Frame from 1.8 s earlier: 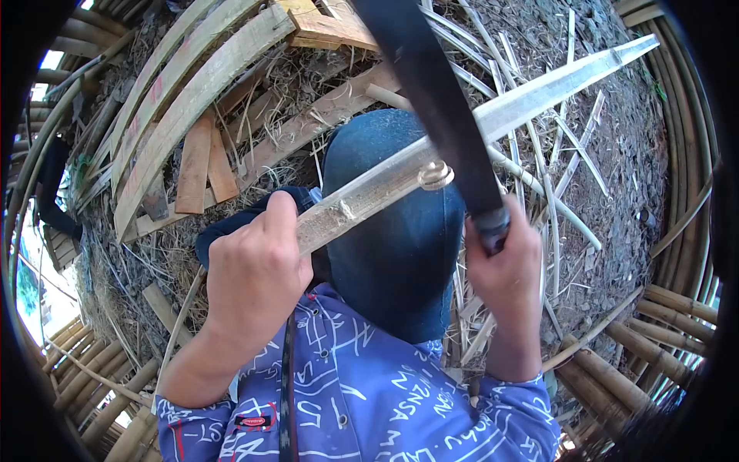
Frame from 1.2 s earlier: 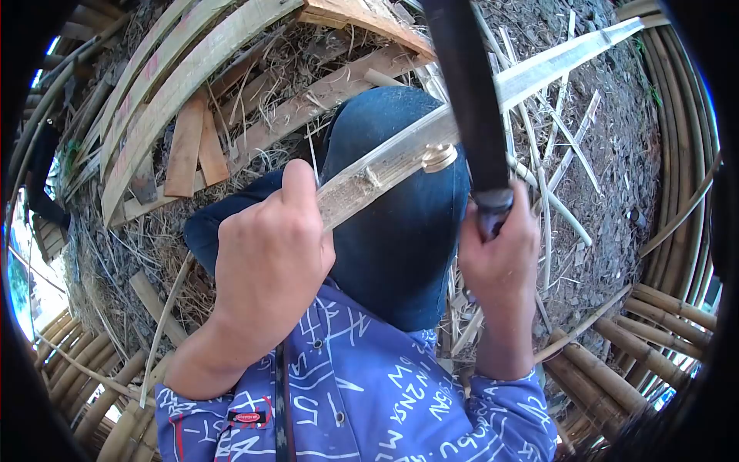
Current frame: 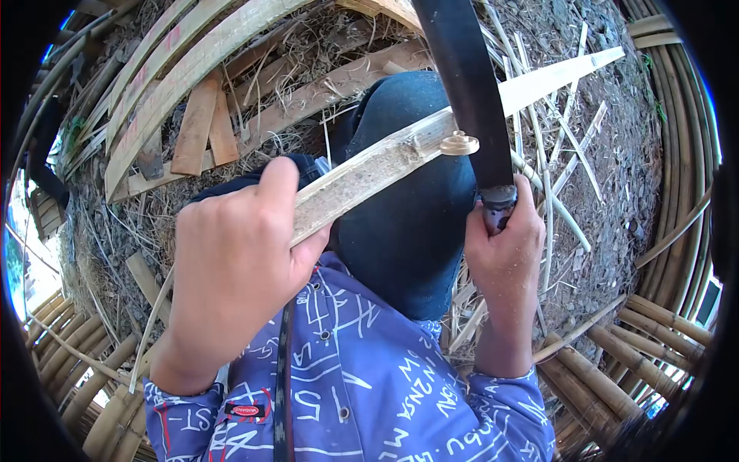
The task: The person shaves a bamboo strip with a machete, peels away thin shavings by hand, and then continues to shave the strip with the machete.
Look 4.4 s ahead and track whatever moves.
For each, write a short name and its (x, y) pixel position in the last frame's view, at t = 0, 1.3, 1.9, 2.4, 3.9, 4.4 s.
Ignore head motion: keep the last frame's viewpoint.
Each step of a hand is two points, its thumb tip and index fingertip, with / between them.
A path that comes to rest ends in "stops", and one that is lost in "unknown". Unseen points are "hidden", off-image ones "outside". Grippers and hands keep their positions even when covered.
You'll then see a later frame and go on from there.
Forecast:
machete: (473, 92) (500, 110) (447, 117) (381, 133) (669, 104) (578, 103)
long flat bamboo strip: (439, 133) (466, 131) (476, 114) (453, 115) (501, 172) (528, 152)
left hand: (301, 215)/(273, 192) (326, 205)/(307, 194) (329, 207)/(311, 196) (327, 202)/(312, 188) (325, 251)/(267, 241) (306, 259)/(248, 268)
right hand: (484, 207)/(496, 181) (495, 209)/(505, 189) (466, 232)/(474, 208) (450, 245)/(453, 218) (562, 203)/(571, 201) (554, 207)/(565, 199)

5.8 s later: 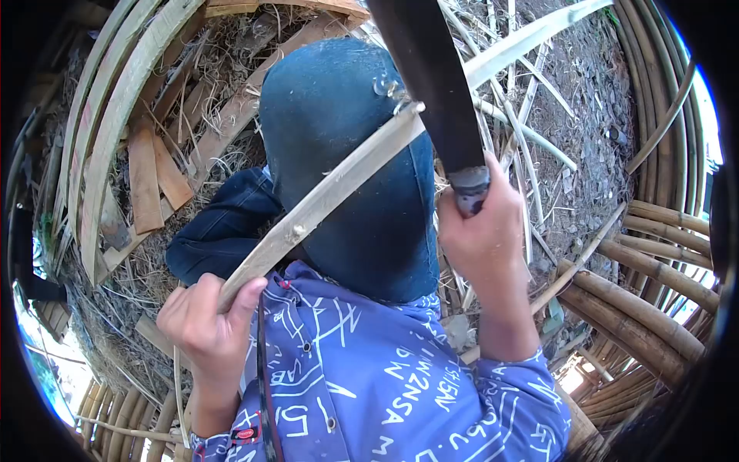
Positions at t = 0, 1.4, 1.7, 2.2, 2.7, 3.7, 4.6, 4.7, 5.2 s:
machete: (435, 75) (414, 89) (365, 111) (328, 126) (281, 151) outside (583, 15) (589, 22) (593, 47)
long flat bamboo strip: (404, 129) (348, 116) (320, 129) (348, 83) (307, 113) (361, 175) (397, 154) (403, 153) (446, 121)
coiled bamboo shaving: hidden (321, 88) (282, 112) (250, 143) (207, 177) (229, 239) (270, 218) hidden hidden
left hand: (268, 275)/(224, 308) (255, 237)/(212, 278) (239, 237)/(197, 276) (234, 239)/(196, 270) (243, 236)/(202, 272) (235, 282)/(206, 291) (251, 217)/(263, 195) (218, 240)/(237, 205) (240, 342)/(239, 338)
right hand: (457, 186)/(459, 161) (427, 194)/(427, 165) (414, 218)/(412, 190) (410, 234)/(408, 206) (386, 251)/(383, 219) (399, 150)/(429, 149) (397, 159)/(435, 156) (400, 159)/(436, 153) (409, 159)/(446, 153)

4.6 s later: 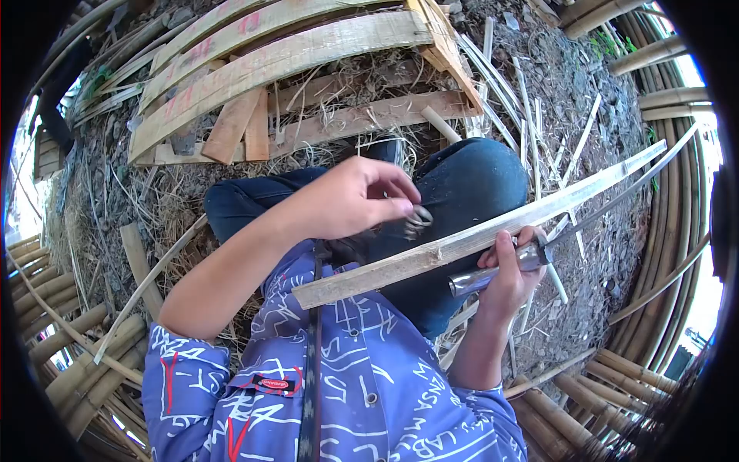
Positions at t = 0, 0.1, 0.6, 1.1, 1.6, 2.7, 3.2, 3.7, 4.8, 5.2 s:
machete: (618, 199) (619, 202) (616, 213) (603, 197) (594, 166) (546, 152) (538, 153) (539, 168) (483, 171) (417, 162)
long flat bamboo strip: (502, 226) (506, 227) (539, 221) (548, 211) (520, 203) (508, 198) (508, 201) (509, 206) (486, 213) (479, 213)
left hand: (410, 213)/(416, 204) (406, 213)/(413, 200) (340, 295)/(324, 294) (359, 280)/(369, 260) (354, 259)/(344, 257) (377, 288)/(367, 285) (393, 277)/(381, 277) (392, 277)/(381, 275) stops
right hand: (502, 229)/(520, 237) (504, 230)/(522, 236) (510, 232)/(526, 238) (489, 240)/(505, 247) (554, 252)/(559, 244) (546, 256)/(554, 241) (530, 253)/(537, 238) (532, 252)/(538, 237) (505, 267)/(512, 248) (467, 285)/(471, 268)

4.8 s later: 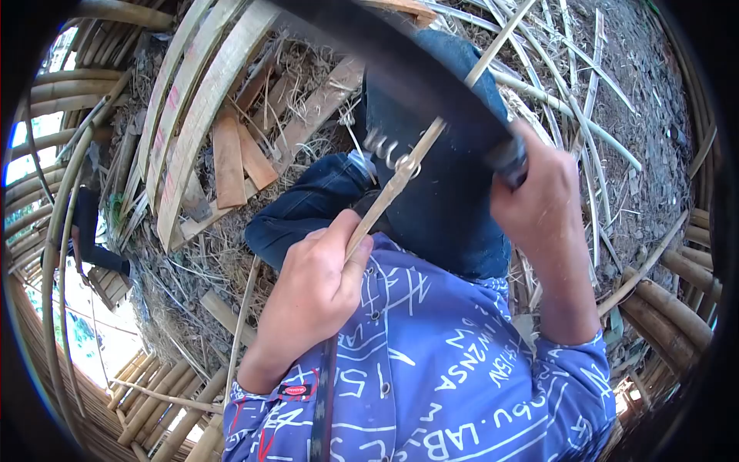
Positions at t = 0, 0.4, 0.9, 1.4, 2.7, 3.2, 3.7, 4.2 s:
machete: (410, 72) (327, 116) (372, 105) (483, 47) (531, 19) (530, 14) (506, 18) (432, 46)
long flat bamboo strip: (445, 115) (436, 120) (439, 113) (440, 93) (496, 89) (498, 85) (489, 86) (489, 78)
left hand: (367, 239)/(355, 241) (365, 239)/(353, 244) (363, 235)/(357, 240) (332, 223)/(332, 251) (355, 229)/(335, 244) (362, 231)/(344, 246) (367, 232)/(346, 248) (370, 228)/(347, 245)
right hand: (512, 167)/(507, 140) (471, 213)/(464, 191) (458, 210)/(463, 189) (505, 185)/(496, 160) (564, 134)/(570, 109) (571, 129)/(573, 108) (567, 137)/(565, 119) (520, 170)/(517, 149)

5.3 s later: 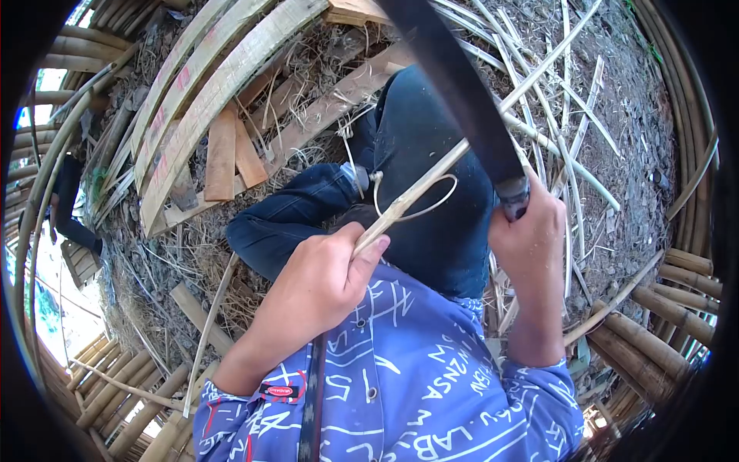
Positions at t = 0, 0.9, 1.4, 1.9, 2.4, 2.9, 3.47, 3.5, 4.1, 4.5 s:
machete: (462, 87) (405, 111) (386, 129) (397, 124) (382, 134) (351, 149) (468, 73) (494, 64) (544, 17) (542, 16)
long flat bamboo strip: (468, 142) (472, 133) (460, 144) (456, 144) (451, 147) (442, 151) (457, 156) (464, 152) (464, 126) (455, 140)
thin looped bamboo shaving: (427, 196) (404, 202) (392, 223) (391, 233) (392, 236) (389, 230) (342, 250) (341, 248) (361, 216) (329, 237)
left hand: (384, 233)/(357, 257) (380, 234)/(355, 259) (379, 234)/(355, 257) (374, 242)/(350, 264) (371, 242)/(349, 262) (366, 240)/(347, 261) (358, 265)/(327, 247) (357, 268)/(327, 243) (349, 227)/(348, 206) (220, 192)/(227, 203)
right hand: (502, 203)/(509, 192) (463, 236)/(463, 210) (446, 244)/(445, 220) (443, 240)/(441, 222) (435, 241)/(434, 222) (428, 241)/(425, 222) (437, 210)/(444, 208) (440, 202)/(451, 201) (451, 141)/(473, 152) (451, 142)/(474, 149)

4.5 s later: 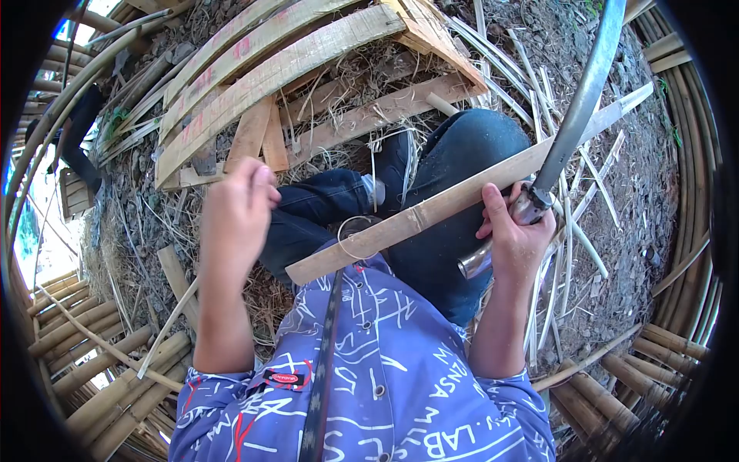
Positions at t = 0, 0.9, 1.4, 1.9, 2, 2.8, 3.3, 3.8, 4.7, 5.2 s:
machete: (587, 98) (595, 101) (645, 160) (645, 225) (628, 228) (639, 219) (626, 154) (622, 154) (605, 145) (582, 135)
long flat bamboo strip: (491, 180) (481, 181) (528, 202) (543, 219) (558, 209) (527, 166) (496, 174) (480, 173) (454, 164) (460, 162)
left hand: (267, 166)/(268, 178) (303, 282)/(310, 263) (248, 224)/(246, 209) (219, 230)/(219, 188) (251, 250)/(240, 182) (313, 218)/(296, 220) (252, 222)/(224, 228) (250, 245)/(219, 251) (212, 264)/(209, 261) (241, 260)/(233, 265)
right hand: (488, 181)/(503, 192) (496, 180)/(511, 191) (533, 204)/(544, 220) (568, 217)/(567, 221) (566, 208)/(563, 211) (570, 209)/(579, 217) (597, 219)/(605, 215) (592, 211)/(600, 202) (593, 214)/(594, 209) (584, 224)/(584, 213)

